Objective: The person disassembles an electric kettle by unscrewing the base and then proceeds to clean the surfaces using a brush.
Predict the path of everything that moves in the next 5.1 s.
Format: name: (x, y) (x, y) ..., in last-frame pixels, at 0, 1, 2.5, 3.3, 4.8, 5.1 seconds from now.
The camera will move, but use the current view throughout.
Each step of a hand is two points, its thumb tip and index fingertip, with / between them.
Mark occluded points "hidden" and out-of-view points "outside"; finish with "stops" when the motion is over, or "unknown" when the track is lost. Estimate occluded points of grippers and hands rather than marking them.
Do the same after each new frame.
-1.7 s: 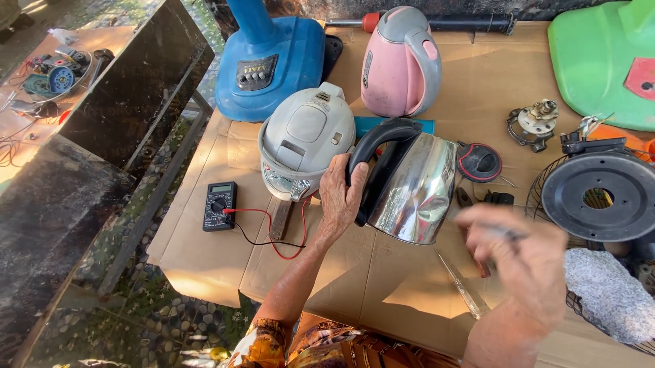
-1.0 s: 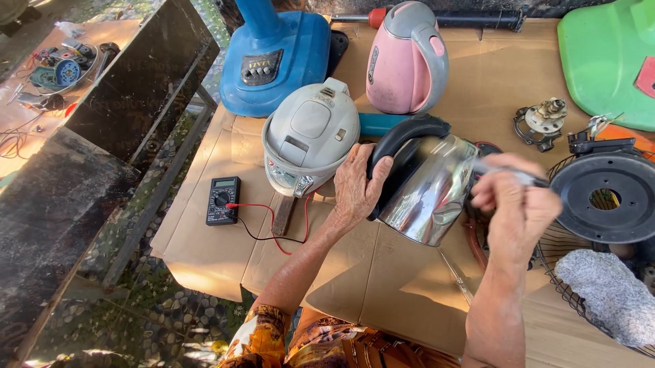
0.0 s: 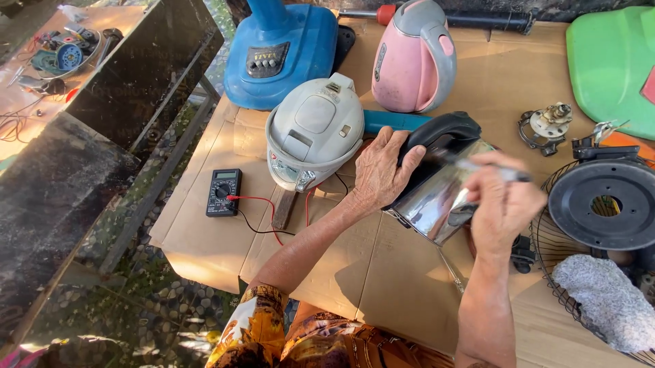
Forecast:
stainless steel kettle with black handle: (442, 182) (435, 187) (444, 202) (445, 186) (423, 194) (426, 187)
paintbrush with gray and black handle: (479, 167) (531, 165) (491, 188) (453, 212) (555, 174) (419, 229)
left hand: (419, 148)/(407, 143) (405, 146)/(413, 139) (426, 171)/(434, 170) (407, 126)/(441, 153) (376, 158)/(389, 158) (389, 150)/(389, 155)
right hand: (491, 166)/(474, 173) (587, 178)/(565, 166) (531, 202)/(521, 189) (469, 234)/(459, 218) (595, 186)/(575, 170) (424, 229)/(415, 222)

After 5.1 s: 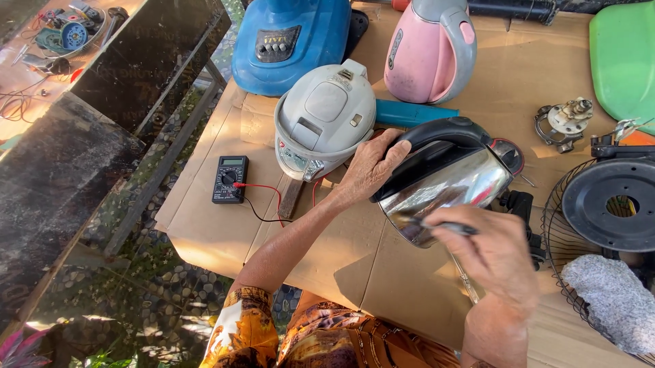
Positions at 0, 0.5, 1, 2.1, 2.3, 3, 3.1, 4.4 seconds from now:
stainless steel kettle with black handle: (442, 182) (444, 182) (437, 173) (440, 175) (442, 175) (440, 174) (436, 175) (432, 172)
paintbrush with gray and black handle: (435, 225) (533, 175) (579, 178) (540, 167) (543, 166) (573, 166) (555, 171) (523, 177)
left hand: (405, 142)/(403, 147) (408, 136)/(405, 148) (402, 130)/(397, 140) (413, 133)/(401, 136) (419, 133)/(405, 135) (408, 133)/(394, 141) (408, 135)/(390, 140) (401, 132)/(382, 141)
right hand: (440, 226)/(432, 217) (548, 186)/(528, 191) (596, 188)/(579, 174) (565, 173)/(544, 162) (565, 172)/(551, 164) (600, 166)/(590, 155) (606, 176)/(579, 167) (552, 174)/(529, 183)

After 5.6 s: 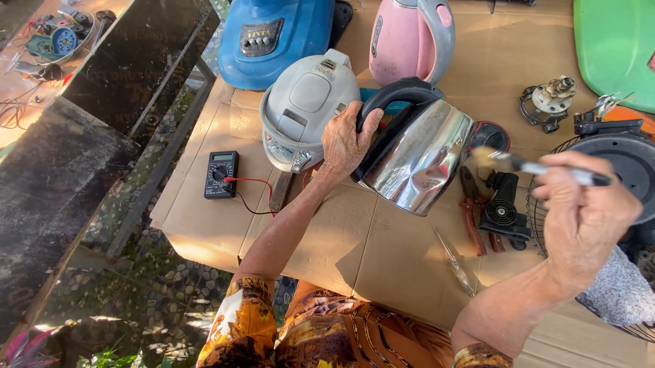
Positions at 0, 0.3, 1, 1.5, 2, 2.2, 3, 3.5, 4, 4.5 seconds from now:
stainless steel kettle with black handle: (412, 151) (412, 150) (409, 154) (408, 160) (417, 171) (418, 171) (416, 165) (414, 167) (412, 170) (409, 177)
paintbrush with gray and black handle: (530, 167) (485, 186) (542, 152) (557, 141) (538, 168) (510, 189) (475, 197) (505, 191) (507, 184) (515, 173)
left hand: (378, 112)/(361, 124) (376, 113)/(359, 123) (374, 121)/(353, 122) (365, 132)/(358, 128) (377, 143)/(370, 146) (377, 143)/(369, 147) (372, 144)/(362, 150) stops
right hand: (550, 164)/(539, 165) (496, 176)/(491, 178) (577, 143)/(558, 138) (608, 139)/(585, 134) (582, 163)/(562, 158) (542, 175)/(527, 173) (498, 187)/(484, 195) (522, 167)/(509, 176) (538, 168)/(524, 177) (552, 163)/(535, 161)

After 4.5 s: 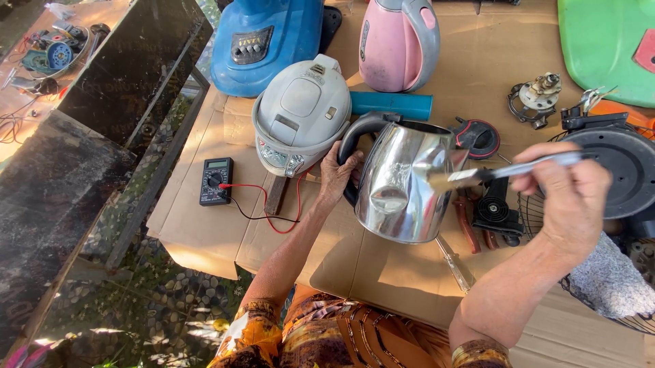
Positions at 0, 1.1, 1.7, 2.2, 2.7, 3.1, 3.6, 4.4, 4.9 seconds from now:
paintbrush with gray and black handle: (504, 171) (531, 169) (530, 177) (464, 205) (512, 173) (515, 171) (518, 180) (505, 229) (512, 228)
left hand: (362, 152)/(354, 154) (361, 152)/(354, 154) (358, 154)/(352, 153) (359, 153)/(352, 155) (357, 153)/(351, 155) (357, 154)/(351, 156) (357, 154)/(351, 156) (352, 158)/(347, 158) (348, 160)/(345, 160)
right hand: (538, 160)/(522, 158) (579, 158)/(557, 157) (573, 169)/(555, 164) (477, 187)/(475, 204) (540, 166)/(523, 164) (544, 150)/(533, 151) (546, 163)/(532, 165) (537, 223)/(523, 223) (551, 230)/(536, 226)

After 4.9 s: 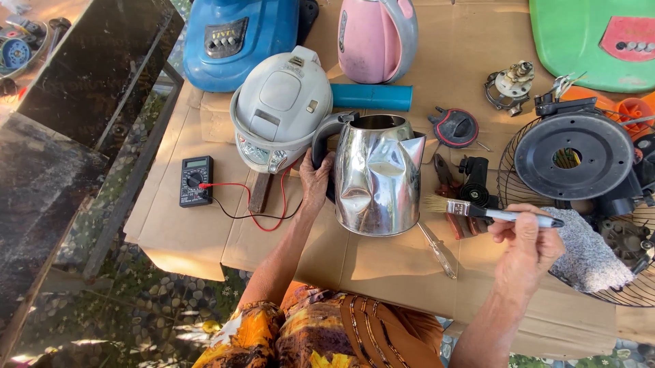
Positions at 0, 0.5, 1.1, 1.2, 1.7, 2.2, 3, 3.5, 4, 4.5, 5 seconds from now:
stainless steel kettle with black handle: (377, 175) (377, 180) (376, 199) (375, 198) (374, 206) (372, 221) (393, 209) (386, 201) (394, 186) (395, 171) (398, 169)
paintbrush with gray and black handle: (491, 213) (482, 209) (471, 196) (510, 177) (498, 190) (498, 194) (523, 203) (519, 175) (477, 215) (487, 247) (479, 189)
left hand: (330, 154)/(327, 154) (332, 156)/(328, 156) (336, 159)/(332, 159) (335, 159)/(331, 157) (336, 162)/(331, 159) (361, 224)/(347, 195) (403, 200)/(383, 170) (384, 177)/(384, 158) (393, 143)/(393, 127) (409, 119)/(408, 110) (420, 110)/(415, 103)
right hand: (527, 212)/(513, 209) (519, 205)/(501, 206) (518, 189)/(496, 189) (547, 179)/(532, 174) (539, 182)/(520, 182) (538, 192)/(519, 190) (576, 216)/(551, 203) (561, 176)/(545, 171) (501, 241)/(496, 223) (515, 241)/(506, 235) (525, 182)/(509, 180)

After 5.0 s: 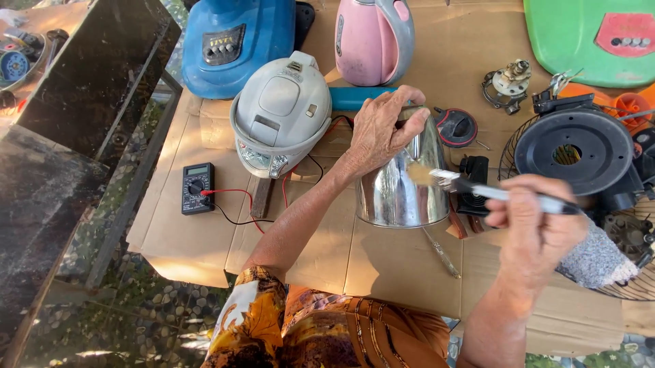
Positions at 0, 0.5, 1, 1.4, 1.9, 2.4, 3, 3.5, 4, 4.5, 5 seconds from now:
stainless steel kettle with black handle: (402, 171) (406, 168) (401, 166) (408, 164) (427, 164) (428, 163) (426, 161) (421, 169) (396, 190) (362, 210) (368, 188)
paintbrush with gray and black handle: (485, 190) (511, 193) (519, 213) (538, 205) (494, 143) (499, 110) (541, 148) (533, 128) (512, 168) (484, 211) (527, 213)
left hand: (423, 112)/(418, 105) (417, 108)/(413, 104) (400, 101)/(398, 100) (407, 97)/(401, 98) (424, 86)/(411, 90) (420, 87)/(412, 93) (413, 88)/(406, 94) (402, 107)/(399, 107) (351, 163)/(356, 150) (321, 232)/(299, 201) (336, 207)/(349, 196)
right hand: (532, 182)/(516, 180) (550, 186)/(530, 185) (559, 220)/(547, 214) (582, 197)/(564, 193) (522, 116)/(517, 125) (520, 73)/(523, 92) (556, 119)/(558, 123) (561, 97)/(552, 104) (544, 151)/(530, 154) (514, 202)/(508, 201) (568, 214)/(559, 212)

